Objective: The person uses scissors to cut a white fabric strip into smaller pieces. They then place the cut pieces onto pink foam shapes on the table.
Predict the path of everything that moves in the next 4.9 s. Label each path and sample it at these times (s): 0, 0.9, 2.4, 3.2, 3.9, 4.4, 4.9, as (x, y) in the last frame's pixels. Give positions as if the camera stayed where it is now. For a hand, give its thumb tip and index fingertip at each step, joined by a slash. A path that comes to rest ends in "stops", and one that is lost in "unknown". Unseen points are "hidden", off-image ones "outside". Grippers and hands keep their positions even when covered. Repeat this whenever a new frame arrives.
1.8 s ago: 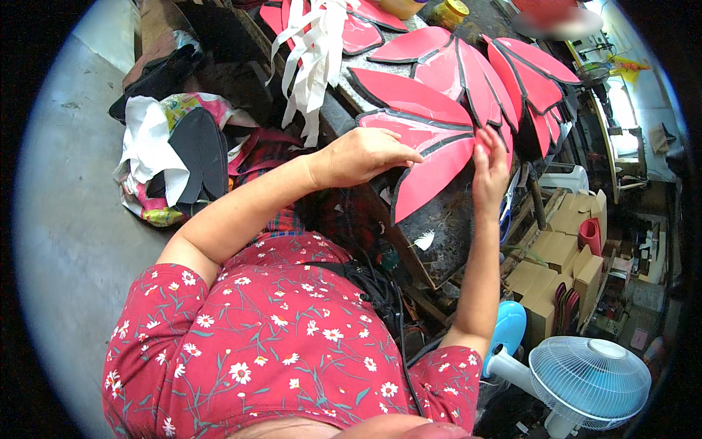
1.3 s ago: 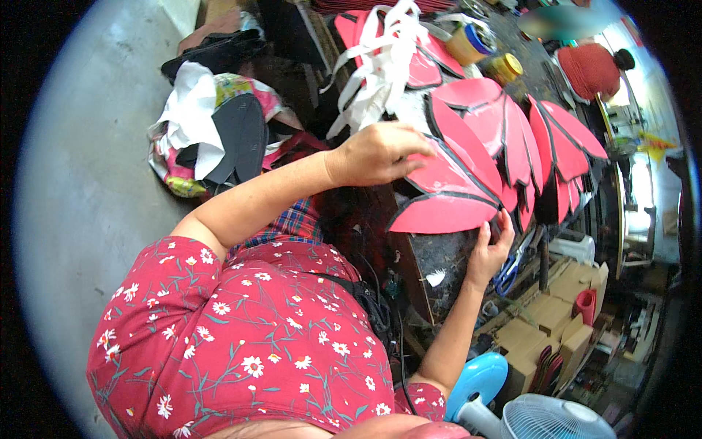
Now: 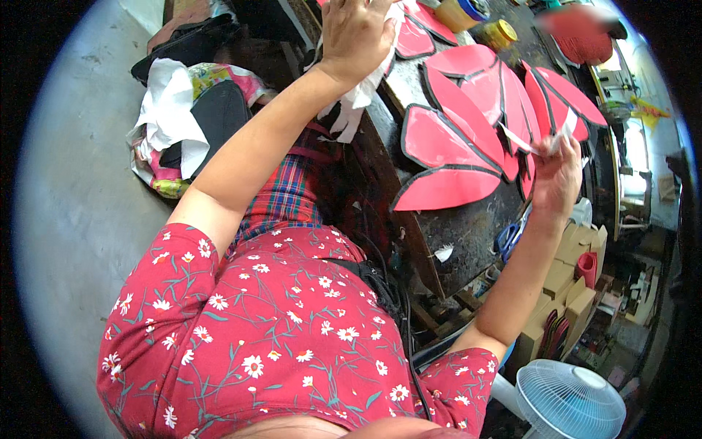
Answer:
pink three-petal foam piece: (448, 145) (463, 177) (441, 169) (445, 172) (450, 172) (449, 174) (445, 169)
white fabric strip: (548, 138) (459, 214) (443, 144) (462, 163) (465, 158) (465, 158) (459, 156)
left hand: (389, 25)/(397, 5) (439, 154)/(448, 128) (413, 143)/(425, 134) (415, 180)/(436, 154) (438, 184)/(456, 153) (436, 184)/(453, 154) (422, 185)/(436, 151)
right hand: (563, 134)/(559, 130) (463, 221)/(465, 216) (452, 143)/(453, 145) (479, 174)/(478, 182) (485, 164)/(486, 168) (492, 163)/(498, 171) (488, 163)/(502, 164)

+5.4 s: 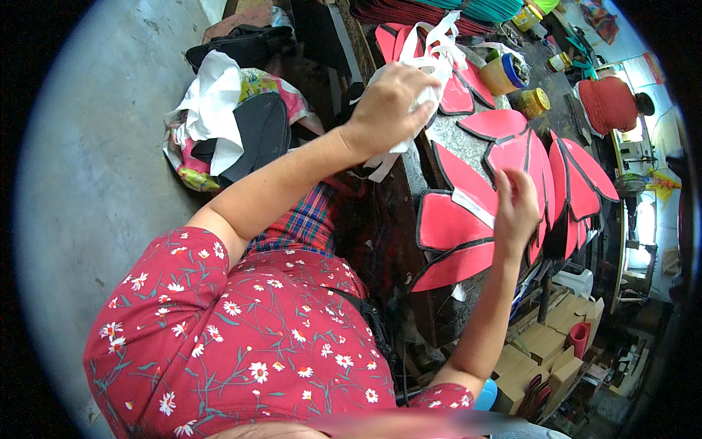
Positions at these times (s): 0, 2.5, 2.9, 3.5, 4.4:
pink three-petal foam piece: (456, 222) (456, 222) (456, 222) (462, 226) (468, 195)
bundle of white fabric strips: (422, 82) (403, 124) stops
white fabric strip: (474, 209) (474, 209) (474, 209) (488, 211) (489, 192)
white fabric strip: hidden hidden hidden (486, 260) (470, 262)
left hand: (431, 108)/(436, 85) outside (390, 67)/(385, 43) (463, 204)/(502, 178) (437, 251)/(449, 253)
right hand: (498, 173)/(504, 172) (477, 425)/outside unknown

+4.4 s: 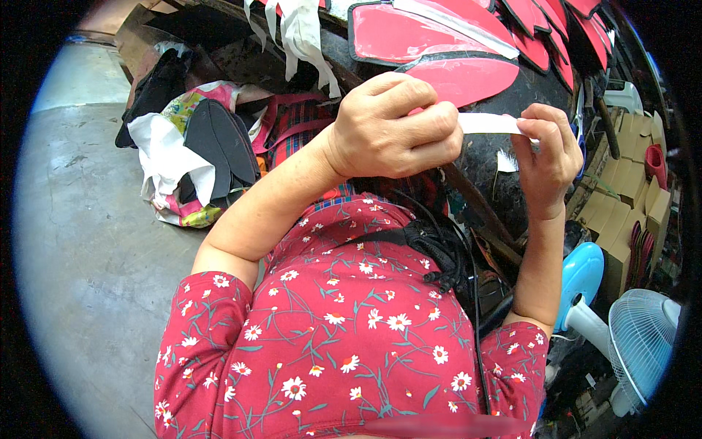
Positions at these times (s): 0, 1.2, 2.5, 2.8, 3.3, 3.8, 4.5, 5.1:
pink three-petal foam piece: (433, 46) (433, 46) (423, 49) (418, 49) (432, 43) (423, 46) (434, 35) (448, 45)
white fabric strip: (458, 24) (458, 24) (443, 18) (443, 19) (454, 22) (449, 24) (445, 11) (477, 36)
white fabric strip: (491, 124) (465, 120) (473, 70) (475, 70) (470, 71) (470, 72) (445, 55) (446, 71)
left hand: (438, 133)/(453, 127) (446, 117)/(439, 108) (392, 78)/(397, 66) (389, 80)/(386, 67) (408, 71)/(406, 61) (382, 61)/(379, 52) (406, 79)/(406, 61) (408, 82)/(412, 58)
right hand: (513, 122)/(523, 120) (476, 115)/(477, 115) (478, 64)/(480, 65) (483, 70)/(481, 69) (477, 71)/(478, 68) (476, 73)/(478, 69) (456, 51)/(458, 53) (457, 72)/(455, 63)

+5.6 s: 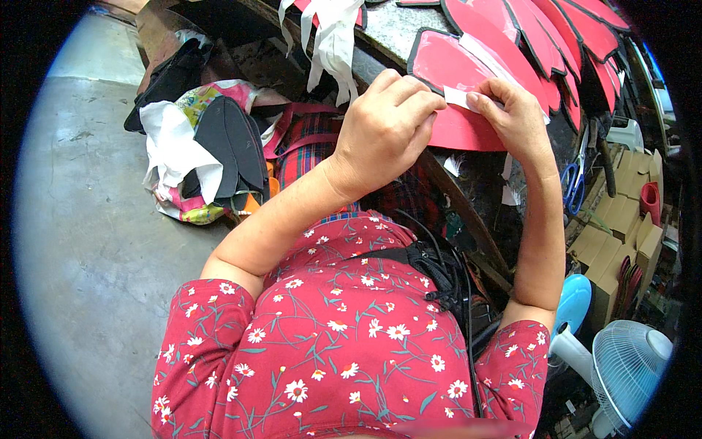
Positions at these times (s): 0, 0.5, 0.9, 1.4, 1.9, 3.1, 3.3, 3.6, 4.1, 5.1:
pink three-petal foam piece: (472, 79) (471, 81) (470, 83) (477, 88) (468, 83) (456, 71) (455, 71) (456, 69) (457, 74) (461, 74)
white fabric strip: (488, 59) (490, 60) (488, 57) (501, 72) (484, 66) (477, 62) stops
white fabric strip: (463, 99) (484, 99) (466, 99) (492, 108) (485, 101) (501, 101) (505, 103) (507, 105) (495, 102) (504, 89)
blue-handled scissors: (575, 178) (575, 178) (575, 178) (575, 178) (575, 178) (575, 178) (575, 178) (575, 178) (575, 178) (555, 206)
left hand: (429, 113)/(439, 104) (433, 109)/(445, 98) (435, 110)/(449, 96) (449, 129)/(464, 105) (457, 135)/(462, 97) (482, 144)/(477, 108) (487, 144)/(486, 106) (492, 145)/(495, 103) (470, 149)/(486, 101) (482, 126)/(478, 108)
right hand: (470, 96)/(475, 95) (494, 96)/(490, 99) (475, 96)/(479, 93) (516, 115)/(524, 123) (513, 105)/(516, 113) (521, 100)/(523, 114) (524, 102)/(527, 113) (514, 107)/(526, 108) (536, 120)/(547, 109) (547, 213)/(552, 209)

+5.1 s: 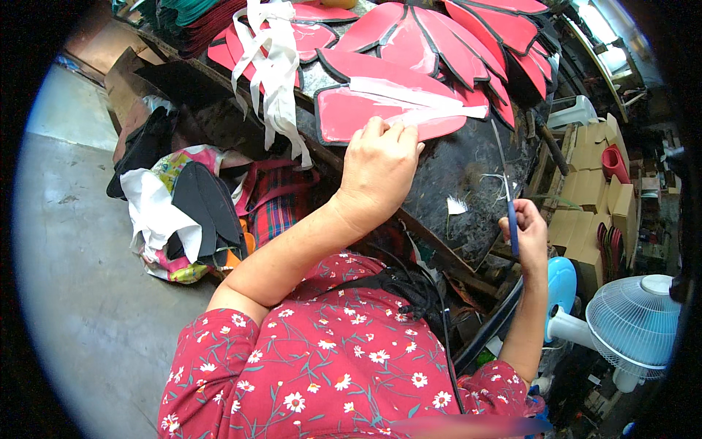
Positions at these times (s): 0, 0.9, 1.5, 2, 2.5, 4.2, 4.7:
pink three-petal foam piece: (389, 110) (387, 112) (391, 103) (458, 139) (530, 121) (520, 118) (520, 118)
bundle of white fabric strips: (274, 71) (274, 71) (274, 71) (274, 71) (274, 71) (276, 63) (285, 83)
white fabric strip: (401, 93) (403, 97) (408, 85) (470, 113) (536, 104) stops
white fabric strip: (430, 113) (430, 119) (429, 108) (494, 142) (546, 126) stops
white fabric strip: hidden hidden hidden hidden hidden (363, 46) (376, 64)
blue-handled scissors: (509, 203) (483, 189) (477, 185) stops
left hand: (418, 151)/(411, 136) (417, 160)/(415, 134) (405, 150)/(407, 124) (450, 216)/(465, 183) (414, 146)/(413, 128) (344, 37)/(333, 37) (315, 33)/(303, 29)
right hand: (502, 212)/(507, 207) (473, 199)/(495, 204) (478, 204)/(497, 197) (496, 170)/(490, 151) (543, 133)/(569, 126) (371, 61)/(377, 59) (420, 80)/(423, 86)

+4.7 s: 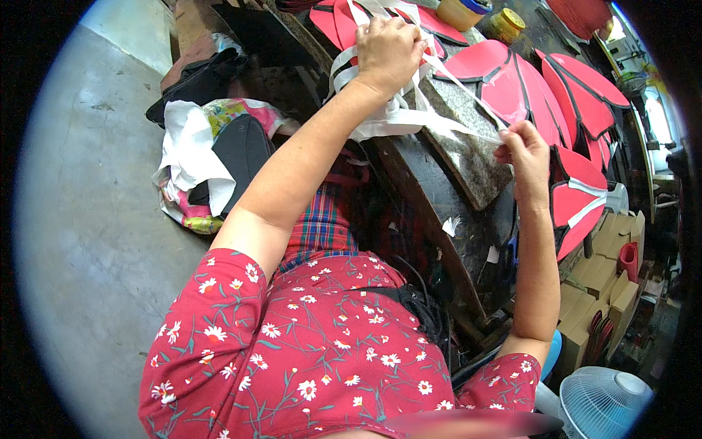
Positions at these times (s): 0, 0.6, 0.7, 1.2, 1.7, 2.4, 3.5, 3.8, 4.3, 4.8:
pink three-petal foam piece: (505, 88) (505, 88) (505, 88) (505, 88) (505, 88) (505, 88) (532, 105) (477, 172) stops
bundle of white fabric strips: (378, 77) (373, 66) (373, 62) (401, 73) stops
white fabric strip: (472, 97) (584, 212) (577, 213) (535, 194) (496, 196) (490, 241) (573, 259) (556, 223) (510, 192) (501, 200)
left hand: (424, 41)/(413, 32) (392, 11)/outside outside (531, 211)/(528, 197) (451, 188)/(445, 186) (487, 234)/(468, 238) (515, 100)/(526, 96) (424, 192)/(443, 181) (493, 198)/(502, 177) (457, 195)/(469, 194)
right hand: (505, 129)/(505, 135) (607, 201)/(605, 196) (595, 200)/(595, 198) (573, 190)/(577, 185) (567, 220)/(569, 211) (487, 233)/(496, 221) (586, 253)/(579, 248) (568, 222)/(561, 220) (522, 190)/(512, 195) (517, 207)/(523, 202)

